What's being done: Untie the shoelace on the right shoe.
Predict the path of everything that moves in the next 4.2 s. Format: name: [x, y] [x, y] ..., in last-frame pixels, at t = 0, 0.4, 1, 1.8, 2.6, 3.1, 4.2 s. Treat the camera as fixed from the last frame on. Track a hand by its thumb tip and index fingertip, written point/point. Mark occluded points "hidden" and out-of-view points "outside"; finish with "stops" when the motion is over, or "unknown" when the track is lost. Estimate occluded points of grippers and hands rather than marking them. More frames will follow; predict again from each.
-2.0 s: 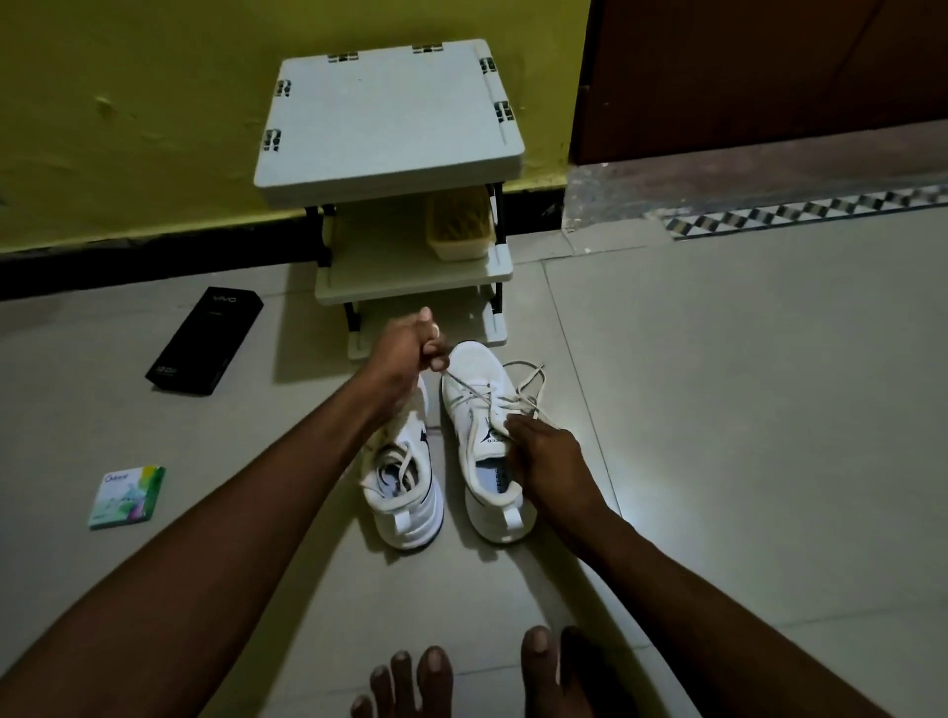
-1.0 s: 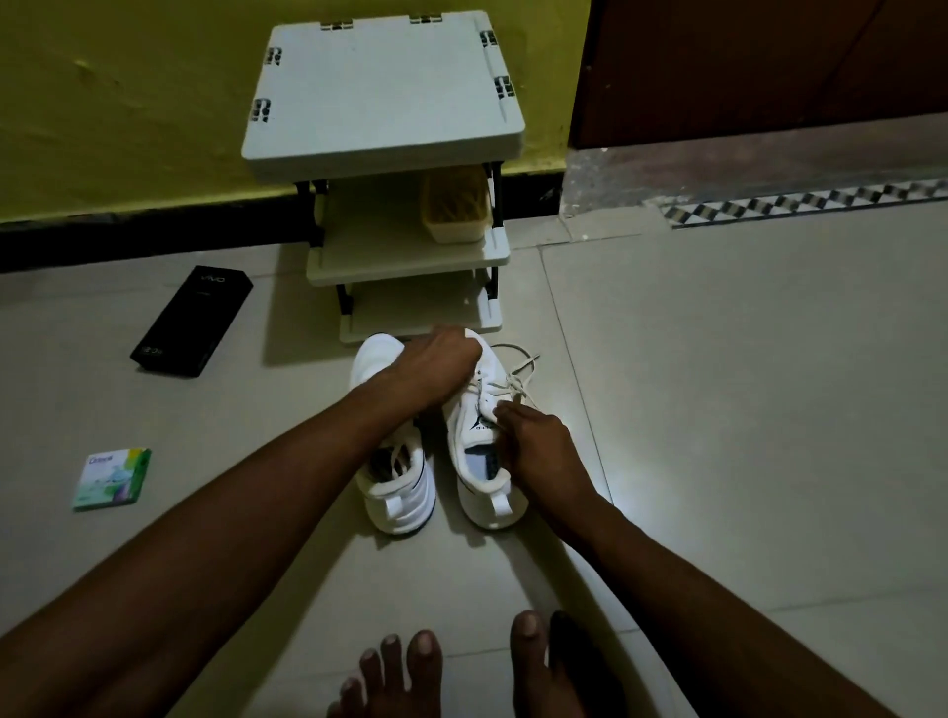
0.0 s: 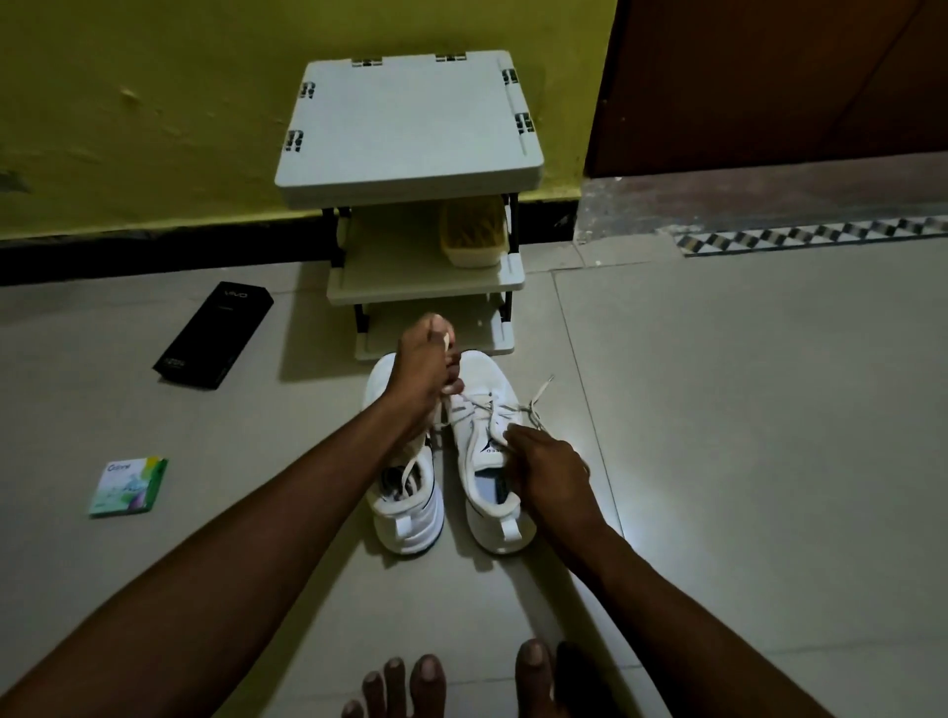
off-white shoelace: [493, 407] [496, 404] [503, 414] [522, 423] [531, 417] stops
left hand: [436, 316]/[452, 339] [464, 407]/[441, 403] [472, 454]/[452, 406] [496, 475]/[463, 414] [497, 479]/[462, 413] [501, 480]/[460, 420] [501, 478]/[460, 422]
right hand: [515, 467]/[507, 445] [513, 471]/[506, 450] [498, 389]/[489, 380] [498, 394]/[501, 396] [518, 394]/[526, 413] [515, 415]/[529, 395] [525, 384]/[532, 390]

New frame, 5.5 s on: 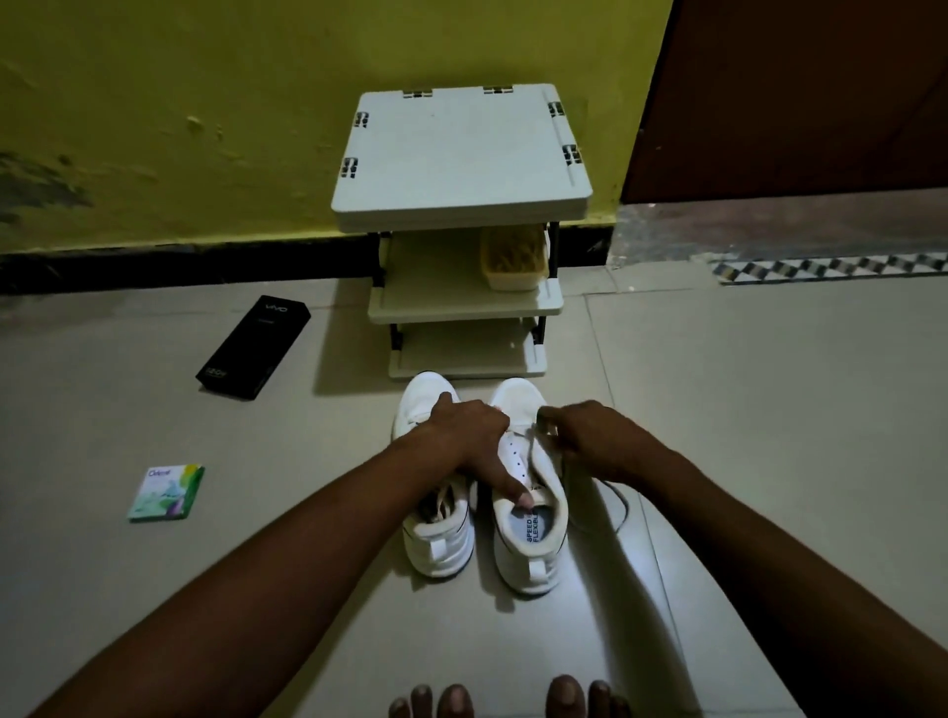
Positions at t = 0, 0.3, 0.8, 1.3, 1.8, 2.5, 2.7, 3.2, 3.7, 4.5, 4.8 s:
off-white shoelace: [552, 435] [581, 445] [574, 437] [571, 439] [571, 441] [557, 434] [569, 437] [566, 437] [568, 438] [556, 435] [552, 434]
left hand: [534, 500]/[492, 445] [532, 498]/[494, 439] [528, 431]/[526, 426] [536, 419]/[534, 409] [509, 376]/[513, 391] [479, 342]/[496, 360] [521, 393]/[507, 398] [464, 291]/[475, 306] [526, 424]/[519, 417] [515, 427]/[508, 417] [492, 421]/[488, 406]
right hand: [560, 444]/[559, 440] [582, 415]/[591, 422] [536, 480]/[541, 467] [555, 506]/[544, 462] [552, 513]/[541, 469] [549, 504]/[541, 470] [548, 502]/[541, 465] [550, 515]/[542, 467] [551, 503]/[541, 465] [545, 499]/[539, 455] [546, 493]/[541, 455]

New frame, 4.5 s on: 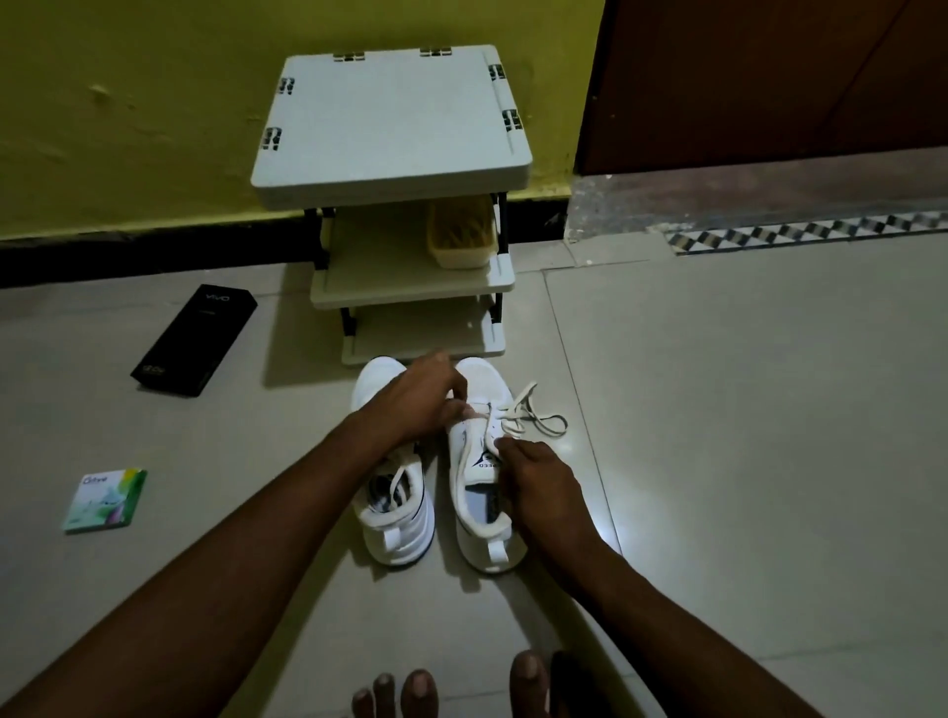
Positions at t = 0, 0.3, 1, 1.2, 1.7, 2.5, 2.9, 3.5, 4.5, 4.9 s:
off-white shoelace: [512, 415] [507, 413] [518, 415] [518, 414] [522, 413] [531, 417] [528, 417] [530, 417] [504, 407] [470, 376]
left hand: [470, 409]/[463, 399] [446, 404]/[441, 388] [475, 403]/[463, 395] [478, 379]/[476, 404] [481, 410]/[469, 399] [480, 414]/[485, 419] [474, 399]/[475, 405] [478, 413]/[486, 411] [431, 385]/[452, 380] [429, 334]/[447, 333]
right hand: [501, 480]/[496, 435] [502, 473]/[497, 435] [501, 469]/[493, 444] [504, 480]/[498, 443] [512, 486]/[507, 460] [518, 487]/[513, 458] [519, 493]/[515, 459] [516, 488]/[514, 453] [515, 484]/[514, 458] [529, 478]/[521, 463]

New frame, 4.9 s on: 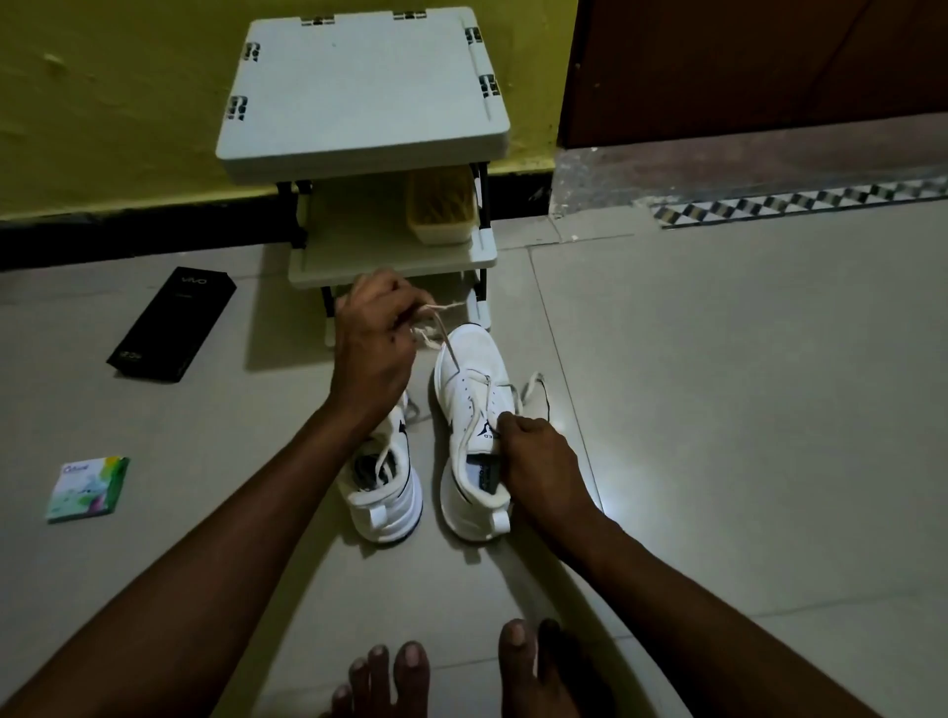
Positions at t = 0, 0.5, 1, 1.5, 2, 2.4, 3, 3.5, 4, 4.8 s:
white sneaker: [474, 432] [468, 435] [462, 438] stops
off-white shoelace: [452, 352] [489, 391] [475, 387] [446, 380] [433, 378] [428, 377] [438, 376] [427, 370] [430, 372] [442, 388]
left hand: [409, 310]/[427, 309] [433, 372]/[441, 366] [409, 352]/[425, 359] [421, 333]/[434, 331] [405, 313]/[385, 339] [436, 301]/[430, 336] [422, 366]/[407, 379] [428, 298]/[419, 315] [446, 379]/[423, 371] [428, 386]/[427, 381]

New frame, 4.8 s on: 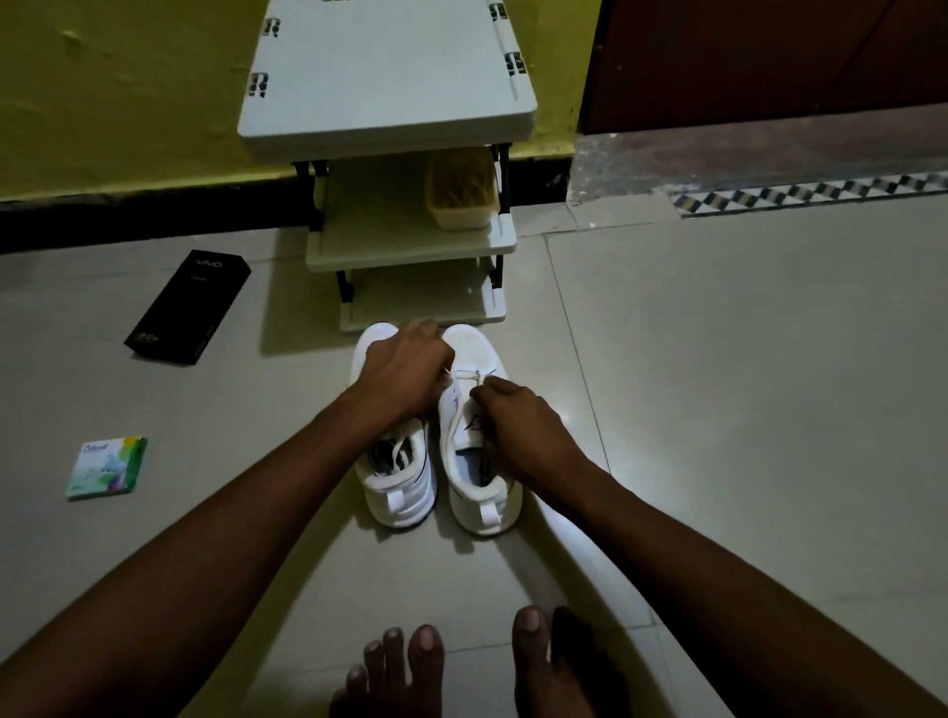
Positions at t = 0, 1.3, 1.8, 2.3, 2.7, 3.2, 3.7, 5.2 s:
white sneaker: [477, 429] [478, 428] [479, 427] [480, 426] [480, 426] [480, 426] [480, 426] [501, 413]
off-white shoelace: [459, 375] [455, 366] [430, 346] [457, 329] [549, 329] [594, 411] [600, 402] [621, 394]
left hand: [445, 373]/[444, 368] [441, 348]/[438, 360] [412, 321]/[436, 342] [455, 272]/[443, 304] [540, 243]/[551, 269] [611, 372]/[613, 382] [583, 417]/[571, 399] [485, 403]/[480, 365]
right hand: [487, 431]/[484, 412] [493, 401]/[485, 374] [485, 404]/[490, 386] [493, 362]/[483, 350] [549, 374]/[545, 362] [634, 399]/[634, 391] [629, 419]/[623, 412] [525, 416]/[527, 386]

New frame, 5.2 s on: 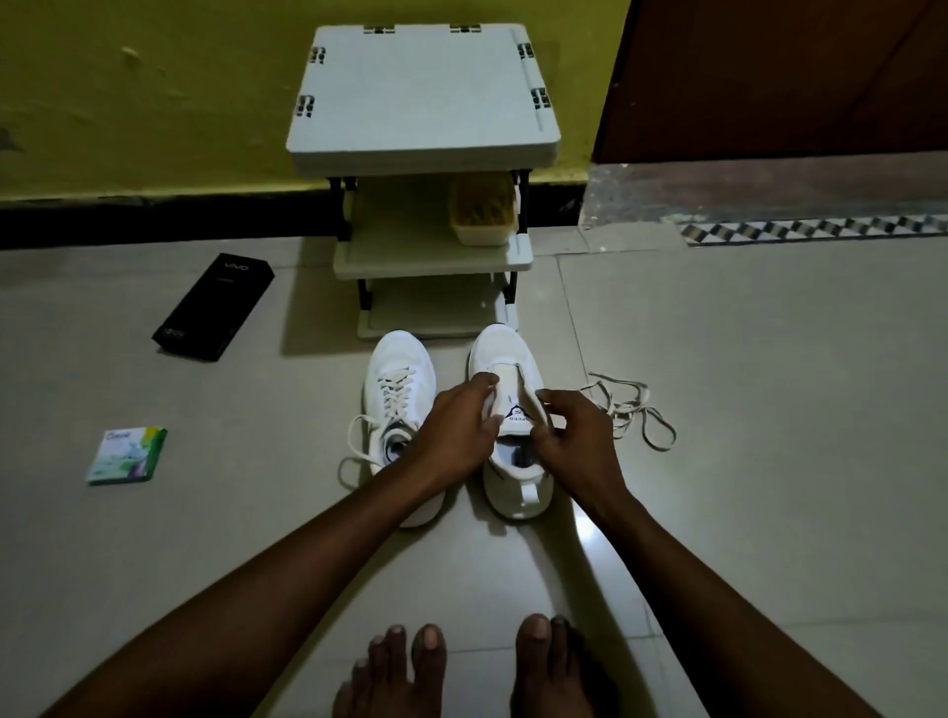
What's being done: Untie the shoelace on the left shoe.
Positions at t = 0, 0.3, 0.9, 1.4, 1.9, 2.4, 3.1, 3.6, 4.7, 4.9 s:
white sneaker: [400, 425] [407, 433] [399, 439] [398, 440] [397, 440] [397, 439] [398, 440] [398, 444] [405, 441] [405, 440]
off-white shoelace: [391, 401] [391, 401] [391, 401] [387, 405] [386, 412] [384, 417] [382, 422] [381, 419] [398, 407] [393, 406]
left hand: [497, 411]/[494, 374] [408, 427]/[419, 399] [388, 448]/[384, 419] [380, 443]/[379, 419] [378, 446]/[380, 422] [380, 444]/[379, 423] [381, 441]/[382, 428] [381, 448]/[380, 432] [401, 448]/[381, 439] [406, 456]/[382, 440]
right hand: [535, 425]/[538, 397] [510, 406]/[510, 379] [415, 455]/[418, 434] [400, 437]/[403, 421] [407, 435]/[400, 414] [394, 413]/[411, 399] [401, 447]/[394, 422] [392, 416]/[395, 423] [435, 423]/[427, 417] [424, 393]/[425, 392]

